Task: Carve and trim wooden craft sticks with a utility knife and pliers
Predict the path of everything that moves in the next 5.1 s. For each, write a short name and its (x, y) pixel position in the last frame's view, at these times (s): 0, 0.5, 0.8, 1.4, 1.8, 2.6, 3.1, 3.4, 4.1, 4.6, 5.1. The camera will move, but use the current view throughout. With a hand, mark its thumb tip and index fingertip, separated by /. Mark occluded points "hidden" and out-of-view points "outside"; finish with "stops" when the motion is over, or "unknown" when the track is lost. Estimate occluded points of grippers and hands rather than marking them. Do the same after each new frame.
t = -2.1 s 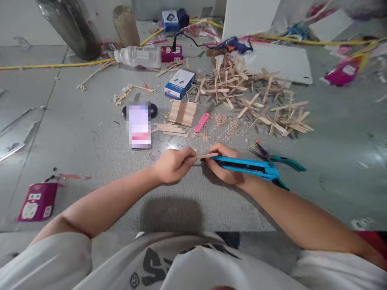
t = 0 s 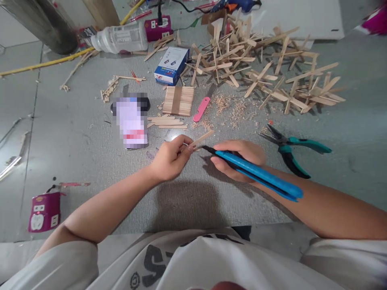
blue utility knife: (255, 172) (255, 171) (259, 170) (238, 175) (242, 177) (236, 172) (236, 171) (236, 171) (233, 174) (235, 174) (236, 176)
wooden craft stick: (202, 139) (204, 146) (203, 147) (200, 136) (199, 131) (203, 134) (199, 133) (199, 132) (201, 133) (201, 135) (202, 137)
left hand: (195, 147)/(191, 150) (194, 152)/(193, 154) (196, 155)/(194, 156) (194, 144)/(191, 148) (194, 142)/(192, 145) (200, 142)/(193, 151) (202, 146)/(194, 151) (200, 143)/(194, 151) stops
right hand: (210, 157)/(211, 152) (208, 158)/(209, 151) (210, 156)/(212, 145) (201, 162)/(201, 156) (207, 154)/(205, 148) (204, 156)/(205, 151) (204, 155)/(205, 150) (204, 155)/(205, 151) (201, 156)/(205, 158) (204, 157)/(204, 152) (201, 163)/(201, 156)

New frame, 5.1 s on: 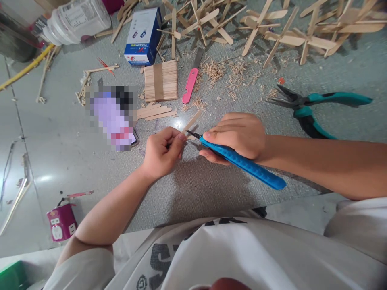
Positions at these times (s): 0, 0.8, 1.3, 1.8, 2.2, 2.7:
blue utility knife: (239, 160) (248, 167) (240, 163) (238, 162) (240, 160) (239, 157)
wooden craft stick: (192, 122) (178, 115) (188, 118) stops
left hand: (190, 131)/(183, 145) (177, 126)/(178, 140) (187, 130)/(185, 142) (188, 131)/(185, 143) stops
right hand: (198, 152)/(196, 144) (205, 152)/(208, 148) (201, 147)/(202, 147) (199, 149)/(198, 144) (198, 152)/(197, 140) (198, 148)/(197, 139)

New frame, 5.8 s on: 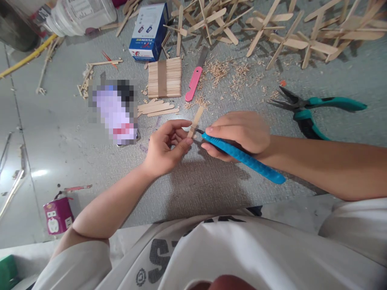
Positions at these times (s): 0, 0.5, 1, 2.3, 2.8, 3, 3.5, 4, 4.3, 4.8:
blue utility knife: (242, 157) (246, 156) (273, 163) hidden hidden hidden (300, 105) (289, 117) (272, 141) (258, 144)
wooden craft stick: (195, 122) (192, 127) (196, 131) (193, 142) (192, 142) (183, 129) (188, 136) (190, 141) stops
left hand: (194, 140)/(190, 124) (194, 144)/(195, 124) (199, 150)/(201, 127) (195, 162)/(204, 119) (194, 160)/(204, 118) (188, 143)/(191, 117) (192, 145)/(190, 126) (200, 153)/(192, 130) stops
right hand: (199, 145)/(198, 136) (203, 144)/(202, 139) (255, 186)/(206, 144) unknown

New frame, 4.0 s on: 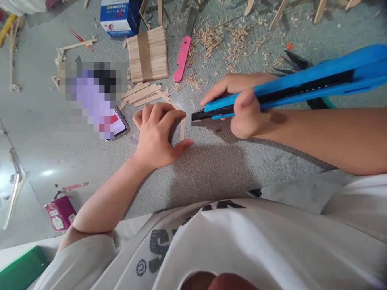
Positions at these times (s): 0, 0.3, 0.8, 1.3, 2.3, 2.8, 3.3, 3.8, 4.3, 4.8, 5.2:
blue utility knife: (293, 85) (272, 119) (256, 123) (252, 126) (251, 138) (251, 132) (250, 126) (247, 130) (246, 132) (255, 132) (265, 121)
left hand: (194, 140)/(184, 116) (193, 140)/(185, 117) (194, 139)/(186, 118) (197, 140)/(187, 120) (194, 142)/(186, 122) (192, 141)/(182, 120) (195, 141)/(181, 120) (194, 141)/(183, 118) (193, 142)/(184, 118) (194, 140)/(182, 117) (197, 148)/(185, 111)
right hand: (224, 94)/(197, 111) (204, 130)/(193, 125) (196, 134)/(188, 130) (195, 137)/(189, 132) (197, 136)/(203, 139) unknown

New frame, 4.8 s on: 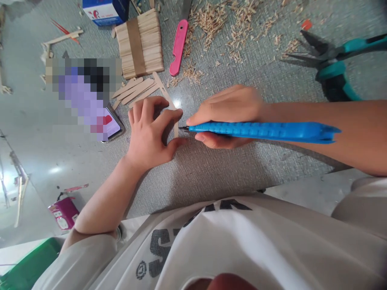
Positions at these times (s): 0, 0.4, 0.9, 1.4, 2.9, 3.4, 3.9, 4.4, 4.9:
blue utility knife: (261, 131) (274, 120) (266, 123) (261, 126) (260, 145) (262, 147) (263, 146) (263, 139) (278, 89)
wooden craft stick: (176, 129) (180, 127) (182, 129) (182, 129) (182, 129) (179, 127) (176, 127) (183, 125) (183, 115)
left hand: (193, 140)/(181, 114) (197, 148)/(183, 108) (197, 148)/(185, 113) (197, 147)/(184, 113) (196, 142)/(182, 113) (196, 143)/(181, 113) (196, 144)/(172, 115) (194, 139)/(172, 115) (208, 160)/(193, 116)
right hand: (197, 135)/(190, 129) (199, 129)/(192, 128) (197, 131)/(188, 128) (195, 133)/(189, 130) (193, 141)/(196, 135) (199, 146)/(192, 137) (196, 138)/(194, 133) (197, 134)/(193, 132) (197, 103)/(198, 111)

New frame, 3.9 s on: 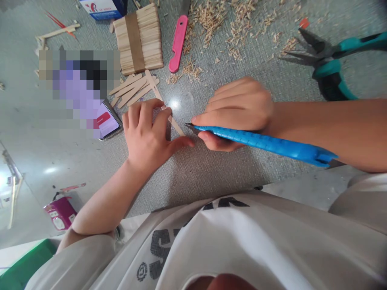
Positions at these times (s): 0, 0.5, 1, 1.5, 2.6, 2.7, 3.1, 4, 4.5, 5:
blue utility knife: (262, 143) (263, 135) (279, 85) (273, 81) (267, 98) (267, 102) (266, 104) (267, 108) (262, 121) (266, 125)
wooden craft stick: (175, 125) (182, 123) (183, 112) (185, 110) (186, 115) stops
left hand: (195, 142)/(171, 113) (193, 136)/(171, 113) (208, 158)/(192, 113) (203, 155)/(201, 115) (201, 157)/(200, 117) (200, 158)/(201, 117) (202, 158)/(202, 115) (202, 158)/(201, 116) stops
right hand: (196, 135)/(194, 131) (197, 131)/(193, 129) (198, 99)/(198, 108) (199, 97)/(198, 105) (195, 108)/(188, 110) (195, 109)/(188, 110) (195, 108)/(187, 110) (194, 110)/(187, 109) (196, 115)/(189, 110) (199, 118)/(192, 113)

